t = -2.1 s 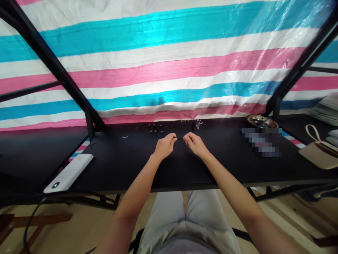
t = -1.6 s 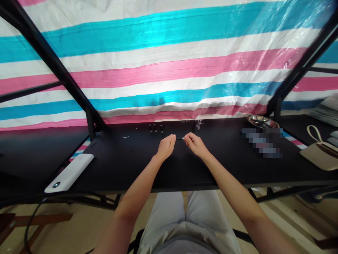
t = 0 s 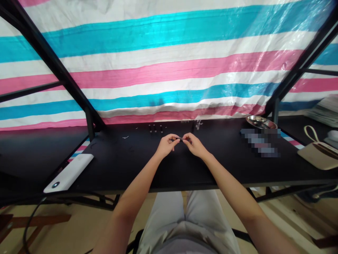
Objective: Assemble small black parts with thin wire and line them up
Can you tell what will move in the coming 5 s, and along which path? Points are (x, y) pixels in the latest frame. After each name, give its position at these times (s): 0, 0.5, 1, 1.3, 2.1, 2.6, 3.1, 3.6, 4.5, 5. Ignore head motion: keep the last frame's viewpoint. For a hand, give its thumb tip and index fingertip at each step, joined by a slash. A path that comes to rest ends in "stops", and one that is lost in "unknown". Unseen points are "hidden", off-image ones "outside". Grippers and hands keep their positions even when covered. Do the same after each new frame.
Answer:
small black tube part: (176, 139) (179, 142) (194, 128) (193, 127) (193, 128) (193, 128) (193, 128) (193, 128) hidden hidden
small clear cap: (182, 139) (182, 141) hidden hidden (198, 129) stops
small black tube part: (161, 129) (161, 129) (161, 129) (161, 129) (161, 129) (161, 129) (161, 128) (160, 128) (177, 136) (177, 136)
left hand: (180, 141)/(179, 139) (182, 144)/(181, 140) (179, 144)/(180, 138) (179, 144)/(181, 138) (178, 145)/(181, 139) (178, 144)/(181, 141) (163, 132)/(163, 126) (162, 128)/(161, 127) (174, 137)/(174, 135) (174, 138)/(175, 136)
right hand: (185, 141)/(183, 140) (180, 145)/(182, 147) (195, 130)/(196, 131) (194, 131)/(195, 132) (198, 131)/(198, 131) (197, 132)/(198, 133) (202, 131)/(203, 127) (205, 130)/(206, 125) (184, 135)/(184, 140) (184, 135)/(185, 138)

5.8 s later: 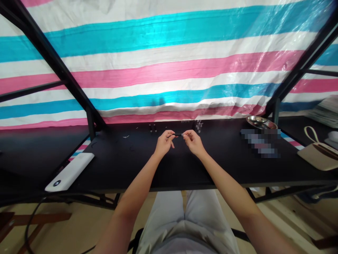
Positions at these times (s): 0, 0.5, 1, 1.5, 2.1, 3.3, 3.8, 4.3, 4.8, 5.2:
small black tube part: (176, 135) (171, 132) (174, 136) (178, 141) (179, 142) (194, 132) stops
small clear cap: (182, 135) (183, 131) (179, 138) (182, 139) hidden (198, 133) stops
small black tube part: (155, 128) (155, 128) (155, 128) (155, 128) (155, 128) (155, 128) (155, 128) (155, 128) (159, 129) (163, 130)
left hand: (174, 136)/(174, 134) (172, 134)/(170, 133) (177, 138)/(175, 136) (180, 143)/(179, 142) (181, 144)/(181, 142) (181, 147)/(182, 148) (181, 147)/(182, 148) (180, 146)/(180, 148) (163, 133)/(159, 126) (159, 130)/(154, 124)
right hand: (184, 136)/(184, 135) (188, 133)/(188, 132) (181, 140)/(181, 139) (178, 146)/(181, 147) (181, 144)/(181, 146) (196, 136)/(195, 135) (199, 135)/(200, 136) (198, 136)/(202, 134) (195, 137)/(197, 141) (190, 139)/(193, 143)

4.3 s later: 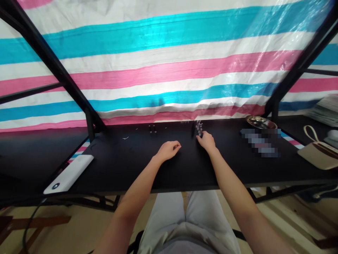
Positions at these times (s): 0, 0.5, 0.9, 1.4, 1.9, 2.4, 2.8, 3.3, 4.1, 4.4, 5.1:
small black tube part: (155, 129) (159, 130) (162, 131) (166, 132) (176, 139) (177, 138) (177, 140) (171, 136) (177, 142) (178, 144) (194, 135)
small clear cap: hidden hidden hidden (170, 134) (182, 139) (182, 139) (182, 140) (180, 137) (181, 142) hidden hidden
left hand: (179, 147)/(180, 148) (163, 134)/(159, 127) (158, 131)/(154, 125) (167, 133)/(168, 132) (178, 141)/(177, 139) (177, 139)/(176, 139) (175, 137)/(174, 145) (169, 133)/(169, 139) (181, 145)/(179, 144) (182, 148)/(180, 144) (180, 147)/(179, 149)
right hand: (198, 137)/(202, 134) (195, 137)/(197, 141) (190, 140)/(193, 143) (186, 140)/(188, 142) (183, 139)/(183, 143) (184, 138)/(184, 142) (182, 139)/(182, 142) (185, 138)/(185, 138) (181, 146)/(179, 145) (182, 146)/(180, 147) (194, 137)/(195, 138)

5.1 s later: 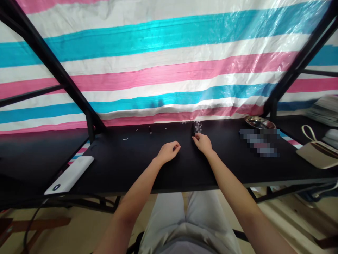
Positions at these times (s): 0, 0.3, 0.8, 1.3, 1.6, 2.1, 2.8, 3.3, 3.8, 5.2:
small black tube part: (150, 130) (150, 130) (150, 130) (150, 130) (150, 130) (149, 130) (163, 131) (175, 139) (176, 140) (171, 138)
right hand: (194, 137)/(194, 138) (193, 138)/(194, 139) (199, 138)/(199, 139) (197, 139)/(200, 139) (195, 138)/(202, 135) (201, 130)/(205, 132) (191, 135)/(191, 136) (182, 141)/(181, 144) (184, 140)/(183, 144) (184, 140)/(181, 138)

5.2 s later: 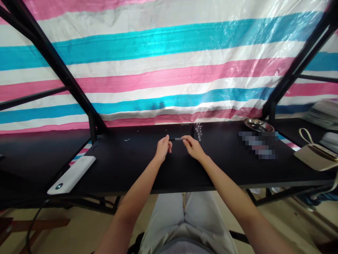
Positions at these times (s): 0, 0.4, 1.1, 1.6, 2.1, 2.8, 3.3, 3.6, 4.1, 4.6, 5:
small black tube part: (172, 139) (175, 141) (178, 143) (180, 144) (193, 141) (192, 142) (192, 142) (192, 142) (192, 142) (188, 143) (174, 141)
small clear cap: (179, 139) (180, 139) (182, 142) hidden hidden (200, 142) stops
left hand: (169, 135)/(170, 143) (179, 140)/(177, 143) (181, 146)/(179, 145) (181, 148)/(180, 144) (181, 148)/(180, 151) (181, 149)/(180, 152) (181, 149)/(180, 153) (181, 150)/(180, 153) (190, 149)/(193, 140) (187, 144)/(189, 142) (173, 142)/(173, 140)
right hand: (185, 141)/(181, 139) (184, 143)/(182, 140) (181, 149)/(178, 147) (183, 148)/(183, 147) (193, 143)/(194, 143) (200, 144)/(200, 144) (198, 145)/(200, 144) (201, 145)/(204, 143) (201, 146)/(203, 143) (200, 146)/(202, 143) (199, 145)/(201, 145)

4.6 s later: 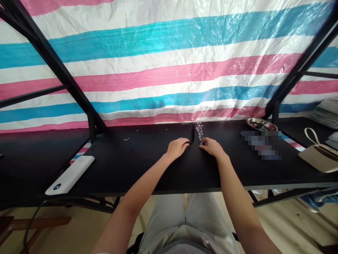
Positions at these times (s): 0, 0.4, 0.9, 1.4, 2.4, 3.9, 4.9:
small black tube part: (189, 143) (174, 140) (175, 140) (176, 140) (177, 140) (175, 145) (156, 130)
small clear cap: (201, 143) (200, 142) (185, 141) (183, 141) (184, 140) (179, 145) hidden
left hand: (188, 144)/(189, 142) (174, 142)/(173, 140) (174, 140)/(173, 139) (174, 140)/(174, 139) (176, 142)/(174, 140) (181, 147)/(179, 145) (160, 133)/(159, 133)
right hand: (201, 146)/(203, 143) (200, 145)/(202, 145) (187, 146)/(186, 147) (186, 146)/(183, 145) (187, 143)/(184, 135) (183, 149)/(177, 141) (184, 149)/(179, 145)

